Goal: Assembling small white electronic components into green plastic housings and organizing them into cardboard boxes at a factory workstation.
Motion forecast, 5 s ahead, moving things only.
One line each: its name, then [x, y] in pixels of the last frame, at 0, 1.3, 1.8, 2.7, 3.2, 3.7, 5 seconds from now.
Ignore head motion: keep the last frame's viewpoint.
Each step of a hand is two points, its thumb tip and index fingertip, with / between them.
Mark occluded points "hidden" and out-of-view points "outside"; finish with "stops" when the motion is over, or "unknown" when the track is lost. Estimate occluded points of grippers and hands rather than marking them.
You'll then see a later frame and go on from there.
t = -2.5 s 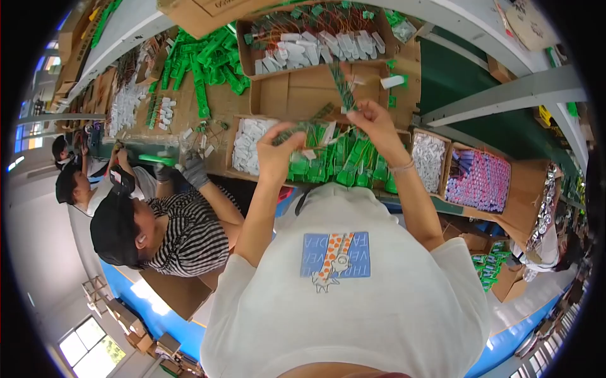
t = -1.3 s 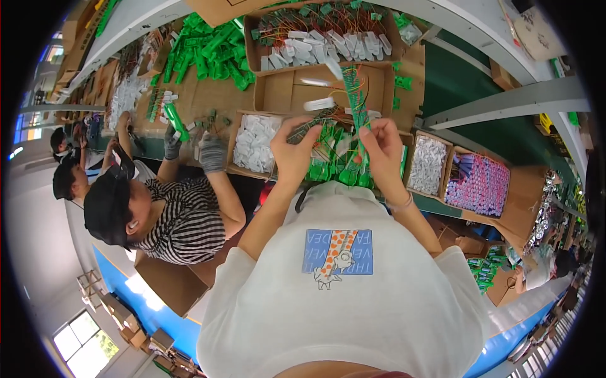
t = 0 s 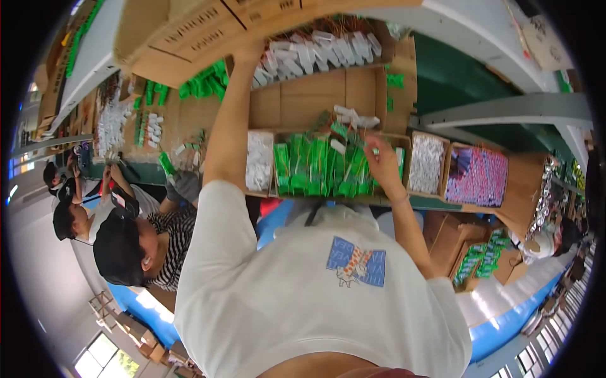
green circuit board strip with wired white parts: [348, 134] [336, 180] [346, 197] [332, 173] [333, 176] [332, 185] [326, 170]
left hand: [270, 41]/[263, 35] [312, 186]/[309, 173] [309, 186]/[309, 194] [295, 190]/[286, 176] [299, 194]/[289, 186] [316, 204]/[314, 190] [299, 159]/[305, 154]
right hand: [367, 150]/[368, 142] [369, 160]/[377, 151] [368, 195]/[366, 183] [362, 173]/[365, 157] [364, 170]/[363, 162] [345, 190]/[352, 164] [320, 179]/[322, 170]

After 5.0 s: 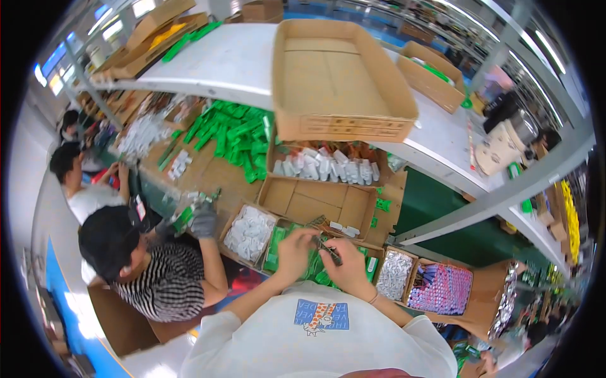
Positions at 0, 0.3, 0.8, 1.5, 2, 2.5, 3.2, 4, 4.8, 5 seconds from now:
green circuit board strip with wired white parts: [320, 223] [320, 223] [320, 223] [320, 223] [325, 228] [334, 255] [334, 265] [346, 249] [336, 240] [339, 250]
left hand: [310, 237]/[315, 235] [313, 226]/[320, 228] [336, 245]/[339, 238] [329, 119]/[329, 115] [301, 273]/[305, 267] [320, 259]/[325, 244] [306, 263]/[307, 255] [320, 263]/[324, 250] [313, 254]/[313, 247] [319, 264]/[319, 253]
right hand: [323, 252]/[327, 246] [341, 232]/[341, 236] [341, 225]/[337, 226] [369, 130]/[362, 131] [329, 223]/[321, 218] [350, 257]/[352, 245] [351, 268]/[355, 262] [353, 256]/[361, 241] [348, 250]/[350, 242] [344, 263]/[343, 253]

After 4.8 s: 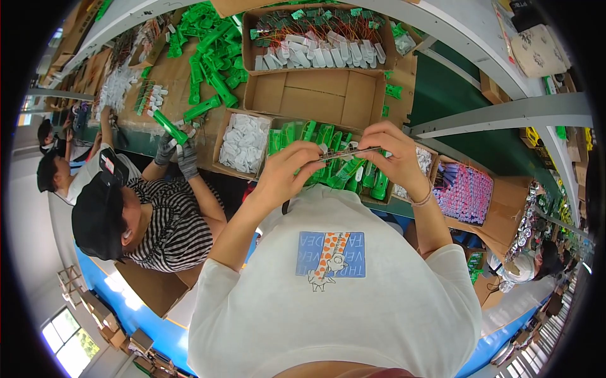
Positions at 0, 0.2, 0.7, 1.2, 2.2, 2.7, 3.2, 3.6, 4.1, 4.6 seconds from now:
green circuit board strip with wired white parts: [345, 153] [353, 167] [404, 198] [393, 172] [339, 115] hidden hidden hidden hidden hidden
cardboard tray of wired components: [318, 40] [318, 40] [318, 40] [318, 40] [318, 40] [318, 40] [318, 40] [318, 40] [331, 38] [323, 54]
left hand: [318, 166]/[316, 159] [328, 180]/[326, 164] [353, 159]/[359, 163] [354, 154]/[360, 149] [346, 121]/[341, 111] [290, 27]/[280, 14] [286, 178]/[287, 174] [284, 160]/[286, 156] [271, 173]/[275, 169] [283, 139]/[284, 132]
right hand: [362, 156]/[363, 146] [358, 175]/[357, 163] [377, 186]/[378, 181] [367, 160]/[366, 161] [353, 110]/[348, 102] [377, 6]/[379, 6] [352, 118]/[350, 116] [393, 99]/[393, 95] [401, 55]/[401, 61] [385, 92]/[385, 90]

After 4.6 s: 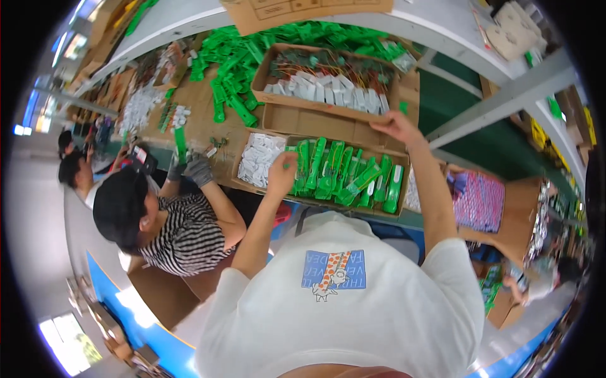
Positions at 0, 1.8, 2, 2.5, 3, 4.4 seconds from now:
cardboard tray of wired components: [328, 83] [341, 106] [339, 103] [344, 109] stops
bunch of wired white components: hidden [303, 102] [303, 102] [315, 105] [309, 101] [227, 139]
left hand: [294, 161]/[295, 156] [290, 94]/[287, 87] [308, 110]/[295, 101] [330, 111]/[301, 102] [314, 105]/[307, 98] [223, 139]/[211, 135]
right hand: [386, 114]/[386, 113] [405, 147]/[407, 146] [392, 133]/[394, 121] [354, 132]/[354, 123] [365, 132]/[366, 124] [364, 144]/[361, 137]

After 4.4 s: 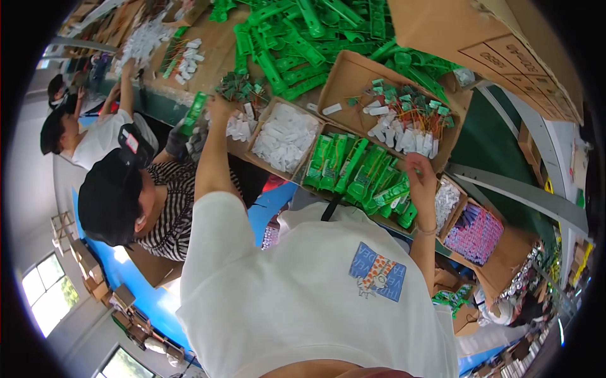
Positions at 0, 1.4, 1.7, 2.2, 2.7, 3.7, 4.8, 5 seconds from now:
bunch of wired white components: [241, 104] [231, 114] stops
green plastic housing: hidden [283, 199] [294, 202] [313, 215] [364, 179] [336, 198] [340, 139] [367, 143]
white oval plastic cover: hidden hidden hidden [296, 127] [376, 206] hidden [342, 152] [365, 155]
small circuit board wired to a white part: hidden hidden hidden hidden hidden hidden [409, 159] [413, 186]
left hand: [235, 103]/[221, 96] [294, 214]/[297, 198] [304, 221]/[308, 201] [321, 243]/[329, 219] [359, 179]/[374, 189] [322, 198]/[350, 188] [362, 159]/[355, 141] [390, 163]/[382, 142]
right hand: [409, 168]/[408, 159] [306, 126]/[301, 125] [299, 128]/[297, 124] [295, 129]/[295, 128] [376, 206]/[381, 206] [354, 99]/[350, 91] [432, 143]/[428, 136] [439, 172]/[437, 168]

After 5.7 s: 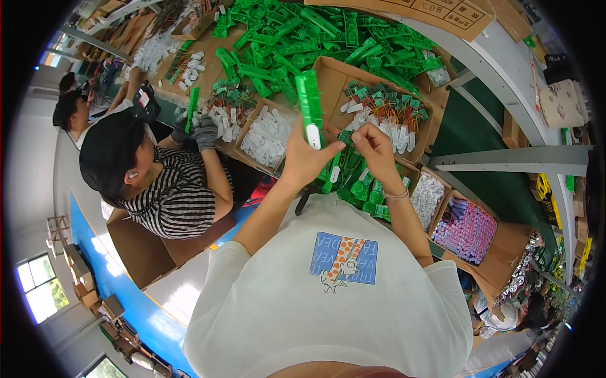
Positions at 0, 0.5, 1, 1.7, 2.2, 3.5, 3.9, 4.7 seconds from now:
green plastic housing: [311, 112] [302, 113] [336, 119] [335, 123] [327, 124] [350, 131] [352, 134] [342, 123]
white oval plastic cover: [313, 136] [310, 140] [323, 134] [321, 139] [313, 137] [331, 145] [332, 147] [330, 139]
small circuit board wired to a white part: [347, 138] [342, 136] [336, 142] [329, 148] [327, 149] [341, 147] [343, 149] hidden
left hand: [343, 146]/[325, 115] [337, 140]/[319, 118] [317, 127]/[341, 124] [315, 136]/[325, 120] [322, 143]/[328, 126] [335, 160]/[337, 133] [337, 159]/[339, 132] [339, 147]/[340, 129]
right hand: [353, 136]/[355, 142] [349, 139]/[352, 146] [337, 148]/[348, 154] [334, 150]/[345, 161] [337, 156]/[347, 162] [337, 154]/[334, 148] [338, 154]/[335, 149] [340, 154]/[344, 153]

